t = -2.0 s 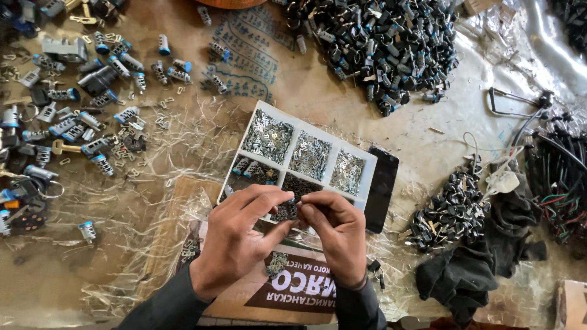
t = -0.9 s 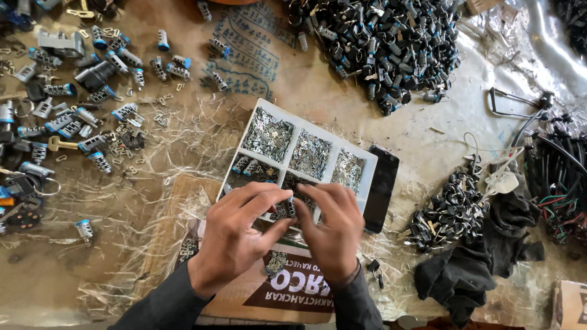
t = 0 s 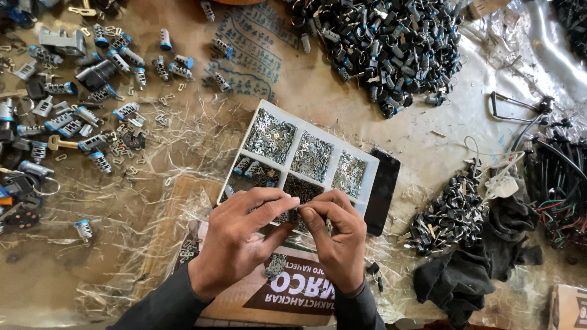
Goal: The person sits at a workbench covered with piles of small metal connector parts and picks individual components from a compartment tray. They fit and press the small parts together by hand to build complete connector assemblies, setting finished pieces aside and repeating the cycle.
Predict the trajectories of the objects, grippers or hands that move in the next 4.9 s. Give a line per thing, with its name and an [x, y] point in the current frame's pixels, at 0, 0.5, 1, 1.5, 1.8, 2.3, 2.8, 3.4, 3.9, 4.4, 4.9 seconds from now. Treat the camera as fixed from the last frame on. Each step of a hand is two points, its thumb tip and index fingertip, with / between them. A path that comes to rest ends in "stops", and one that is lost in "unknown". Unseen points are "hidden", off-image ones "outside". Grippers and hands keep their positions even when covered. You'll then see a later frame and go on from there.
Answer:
right hand: [305, 211]/[303, 208] [304, 208]/[307, 203] [295, 197]/[296, 191] [302, 211]/[301, 211] [305, 213]/[303, 215] [302, 228]/[303, 220] [308, 197]/[312, 189] [305, 208]/[305, 213] [309, 210]/[316, 200] [310, 205]/[309, 201] [303, 214]/[306, 207]

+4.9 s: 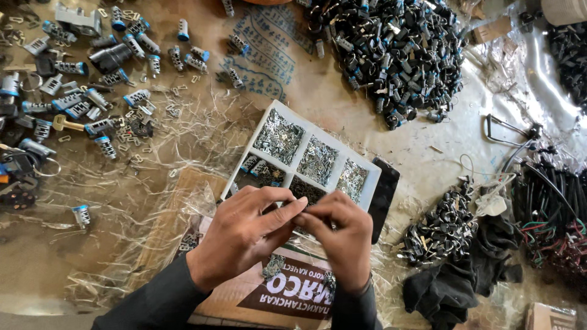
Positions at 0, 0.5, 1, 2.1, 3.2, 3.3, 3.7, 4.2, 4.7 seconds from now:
small metal lock cylinder with blue cap: [293, 217] [294, 211] [290, 213] [292, 218] [291, 218] [292, 218] [293, 219] [291, 218] [259, 230]
left hand: [290, 229]/[305, 200] [293, 228]/[296, 194] [291, 228]/[298, 195] [288, 227]/[299, 202] [285, 226]/[295, 201] [284, 228]/[296, 204] [283, 231]/[294, 205] [284, 232]/[286, 204] [261, 252]/[259, 207]
right hand: [303, 217]/[306, 210] [309, 207]/[311, 203] [305, 223]/[306, 214] [299, 226]/[301, 216] [300, 225]/[301, 214] [299, 226]/[301, 215] [298, 232]/[306, 217] [315, 208]/[318, 209] outside

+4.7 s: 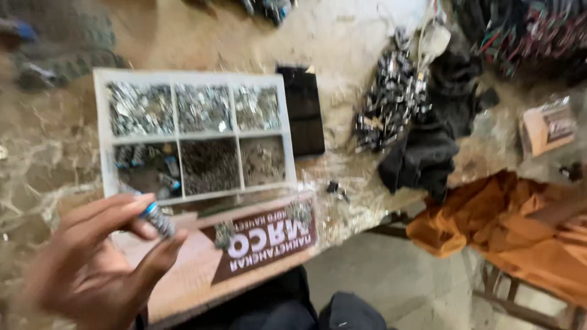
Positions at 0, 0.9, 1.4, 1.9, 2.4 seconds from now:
small metal lock cylinder with blue cap: [159, 219] outside [110, 327] [139, 324] [175, 311]
left hand: [181, 236]/[137, 198] outside [128, 329]/[83, 321] outside/[115, 317] [184, 314]/[155, 298]
right hand: [275, 313]/[280, 304] [149, 314]/[136, 274] [178, 301]/[187, 252] [215, 295]/[206, 275] [214, 299]/[215, 273]

